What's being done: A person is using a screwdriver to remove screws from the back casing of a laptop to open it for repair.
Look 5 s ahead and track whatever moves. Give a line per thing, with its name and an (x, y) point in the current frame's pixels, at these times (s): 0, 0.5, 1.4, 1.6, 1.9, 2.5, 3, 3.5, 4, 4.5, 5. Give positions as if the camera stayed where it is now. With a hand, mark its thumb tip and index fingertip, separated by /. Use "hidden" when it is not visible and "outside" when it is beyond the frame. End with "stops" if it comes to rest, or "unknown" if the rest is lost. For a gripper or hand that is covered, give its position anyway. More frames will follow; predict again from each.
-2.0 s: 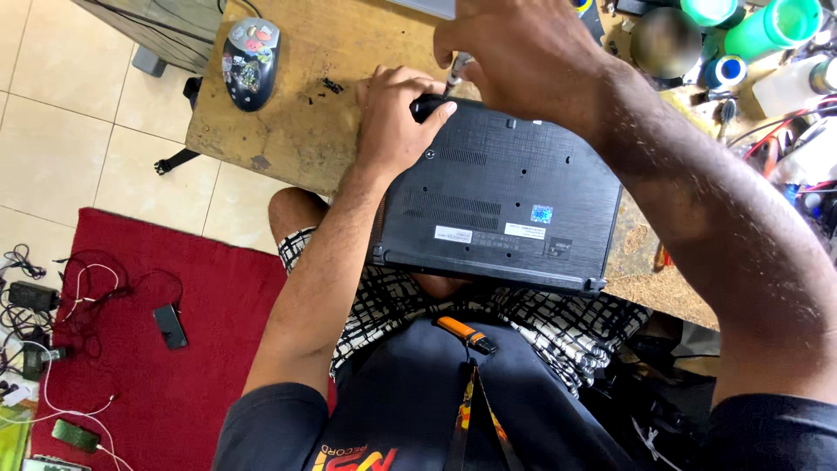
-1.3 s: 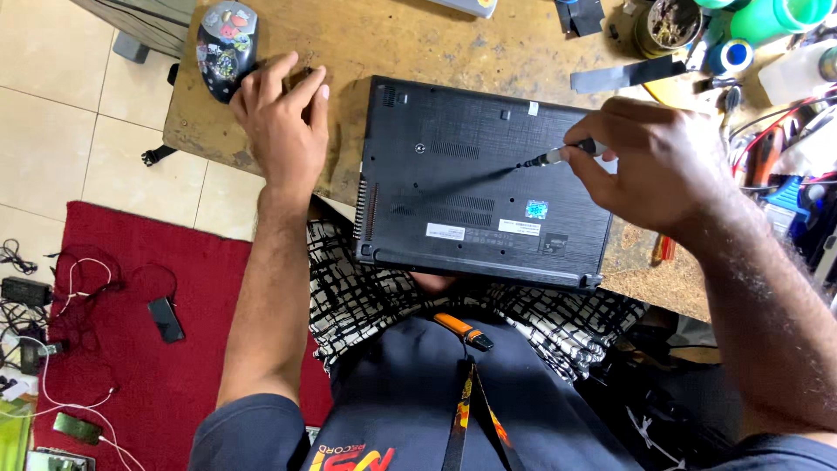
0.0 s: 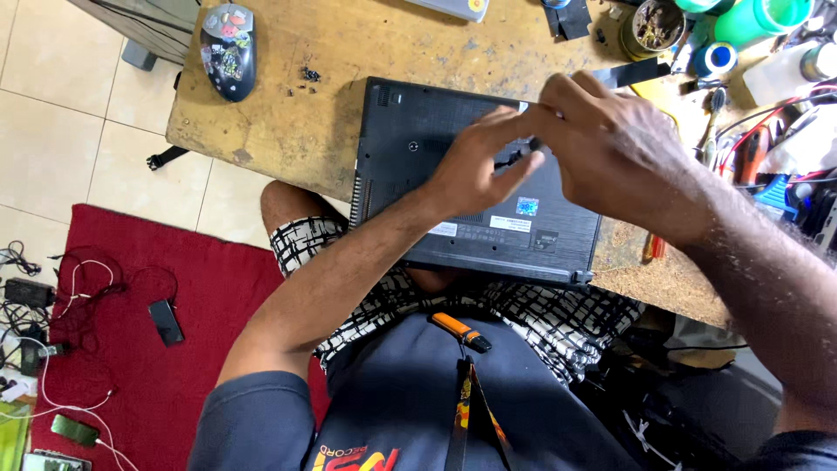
silver and black screwdriver: (535, 144) (526, 149) (544, 145) (561, 136) (582, 80) (547, 94) (540, 97) (544, 96) (548, 94) (552, 93) hidden
left hand: (540, 157)/(548, 134) (556, 172)/(546, 141) (515, 179)/(518, 151) (513, 163)/(512, 157) (457, 124)/(465, 115) (332, 88)/(334, 77) (324, 96)/(326, 83) (326, 91)/(323, 63) (338, 91)/(329, 68) (419, 86)/(421, 75) (566, 95)/(541, 84)
right hand: (549, 136)/(528, 121) (533, 149)/(514, 131) (551, 150)/(542, 135) (568, 132)/(560, 123) (587, 81)/(590, 73) (556, 87)/(559, 78) (542, 91)/(561, 78) (560, 51)/(561, 44) (549, 33)/(560, 60) (563, 81)/(557, 92) (553, 75)/(556, 60)

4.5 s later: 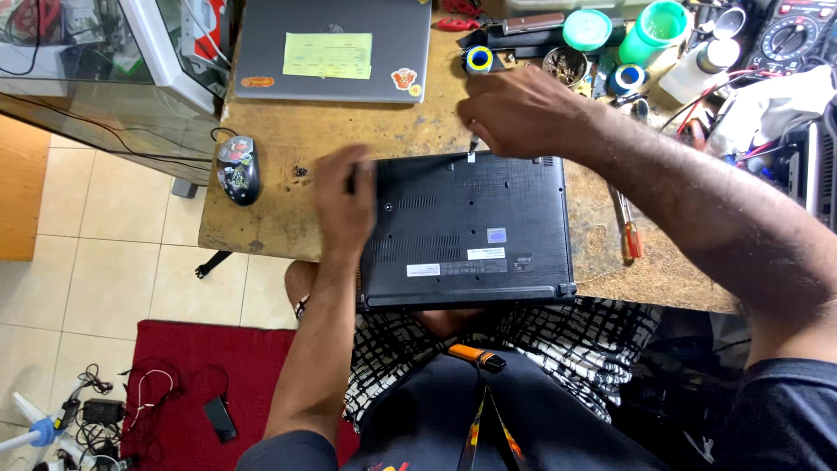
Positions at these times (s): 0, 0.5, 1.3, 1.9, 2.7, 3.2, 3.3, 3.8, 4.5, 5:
silver and black screwdriver: (473, 137) hidden hidden hidden hidden (475, 138) (476, 132) (590, 120) (569, 136) (583, 136)
left hand: (368, 157)/(371, 149) (492, 136)/(468, 133) (478, 135)/(473, 129) (477, 136)/(477, 119) (476, 134)/(464, 124) (473, 159)/(470, 156) (475, 157)/(470, 154) (415, 134)/(415, 141) (294, 187)/(290, 182) (299, 189)/(286, 176)
right hand: (478, 127)/(477, 136) (473, 124)/(473, 113) (476, 130)/(450, 111) (474, 127)/(448, 110) (479, 124)/(464, 116) (483, 119)/(477, 120) (496, 117)/(478, 123) (583, 115)/(586, 115) (593, 128)/(602, 141) (584, 127)/(587, 140)

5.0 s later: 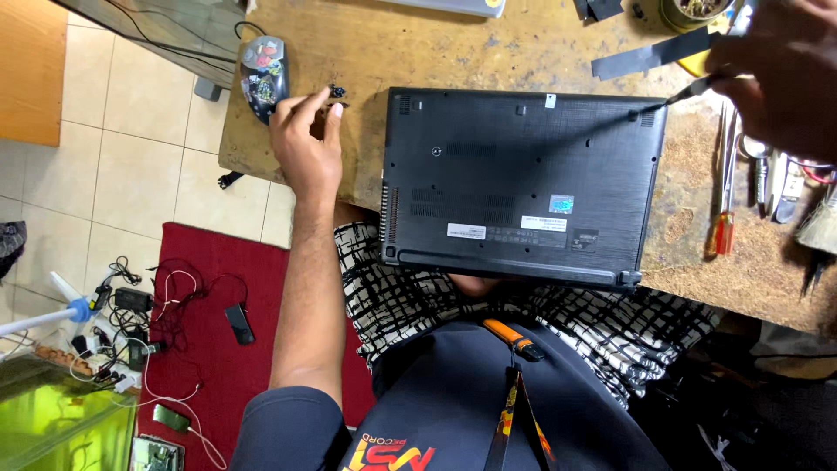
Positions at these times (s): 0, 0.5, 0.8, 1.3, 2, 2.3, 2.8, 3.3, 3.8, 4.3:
silver and black screwdriver: (706, 82) (695, 87) (695, 87) (701, 84) (713, 58) (711, 62) (709, 68) (706, 74) (715, 72) (754, 124)
left hand: (337, 107)/(323, 89) (346, 102)/(331, 89) (323, 99)/(318, 90) (336, 94)/(330, 94) (719, 80)/(735, 51) (722, 83)/(696, 78) (722, 75)/(732, 51) (716, 100)/(698, 66) (674, 103)/(669, 93) (678, 80)/(671, 87)
right hand: (712, 71)/(711, 89) (689, 74)/(693, 55) (705, 65)/(710, 66) (715, 78)/(723, 67) (721, 71)/(714, 42) (731, 68)/(701, 42) (720, 68)/(706, 53) (713, 63)/(701, 51) (725, 77)/(719, 55) (747, 110)/(749, 109)

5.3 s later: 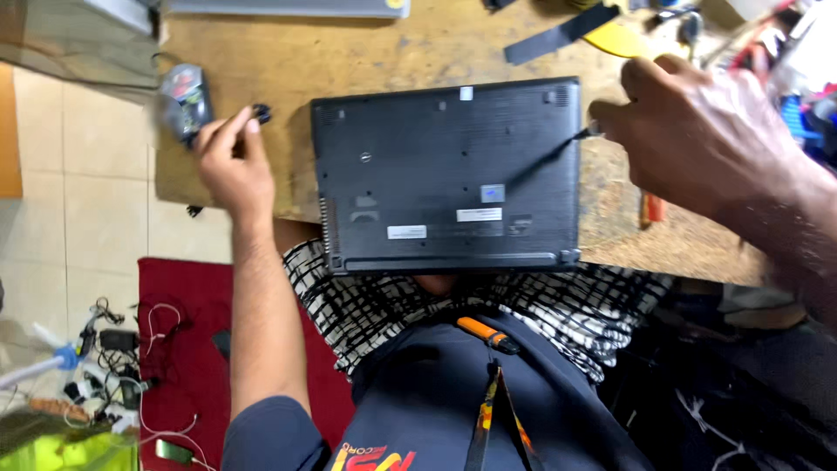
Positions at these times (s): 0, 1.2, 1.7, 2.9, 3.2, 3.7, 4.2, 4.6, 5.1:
silver and black screwdriver: (592, 130) (617, 113) (610, 117) (634, 200) (602, 173) (616, 140) (595, 151) (569, 210) (570, 206)
silver optical drive with yellow label: hidden hidden hidden hidden hidden hidden (577, 204) (557, 195) (559, 197)
left hand: (248, 120)/(245, 108) (225, 117)/(230, 95) (453, 128)/(462, 115) (254, 112)/(249, 97) (254, 106)/(246, 89) (308, 239)/(318, 228) (347, 253)/(331, 236) (333, 234)/(333, 228) (328, 231)/(330, 225)
right hand: (628, 129)/(616, 124) (607, 130)/(610, 94) (626, 115)/(608, 104) (643, 139)/(636, 140) (571, 191)/(581, 146) (579, 184)/(583, 145) (577, 187)/(588, 147) (559, 259)/(551, 145) (560, 262)/(551, 146)

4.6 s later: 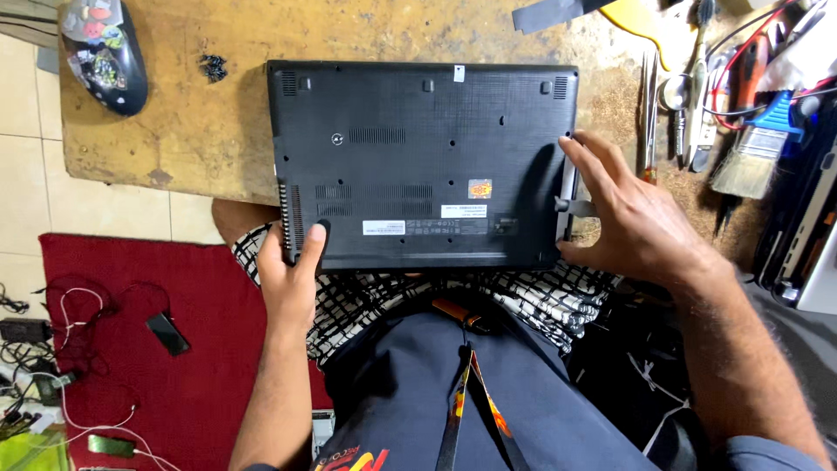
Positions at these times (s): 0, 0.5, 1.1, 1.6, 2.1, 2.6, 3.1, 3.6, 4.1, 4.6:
black laptop: (421, 166) (422, 164) (422, 164) (414, 165) (412, 164) (416, 162) (411, 162) (406, 161) stops
silver and black screwdriver: (579, 207) (578, 201) (585, 199) (589, 216) (575, 207) (586, 202) (597, 197) (608, 193) (586, 199) (704, 193)
silver optical drive with yellow label: (568, 190) (565, 189) (571, 186) (566, 196) (562, 197) (568, 193) (563, 195) (579, 195) (581, 196) (681, 182)
left hand: (315, 227)/(312, 218) (311, 224)/(309, 215) (310, 224)/(310, 217) (302, 222)/(291, 218) (298, 221)/(280, 223) (305, 219)/(283, 220) (514, 282)/(557, 183) (521, 277)/(557, 167) stops
right hand: (564, 256)/(566, 136) (563, 258)/(563, 135) (562, 255)/(583, 127) (560, 260)/(576, 138) (548, 263)/(571, 144) (559, 269)/(578, 138) (588, 185)/(581, 133) (577, 259)/(614, 135) (590, 230)/(592, 135) (667, 257)/(722, 125)

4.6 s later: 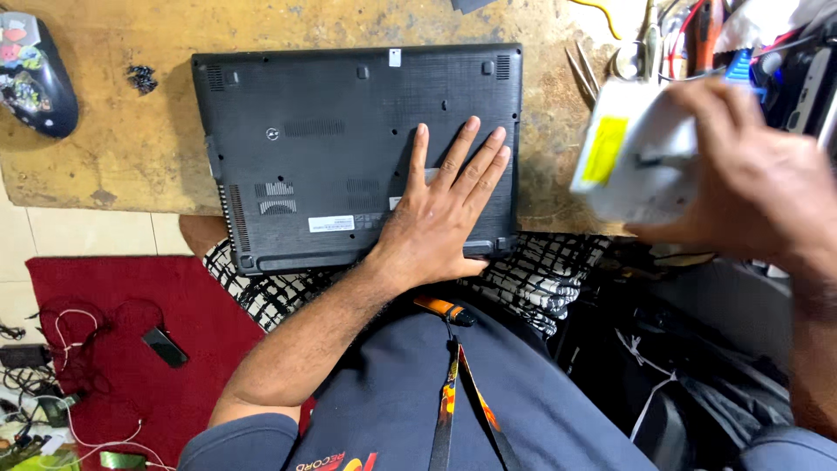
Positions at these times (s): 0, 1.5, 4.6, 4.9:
silver and black screwdriver: (664, 161) (566, 75) outside outside
silver optical drive with yellow label: (641, 152) outside stops
left hand: (491, 267)/(508, 149) outside (247, 219)/(220, 198) (248, 219)/(221, 198)
right hand: (634, 230)/(676, 87) (581, 103)/(582, 69) outside outside

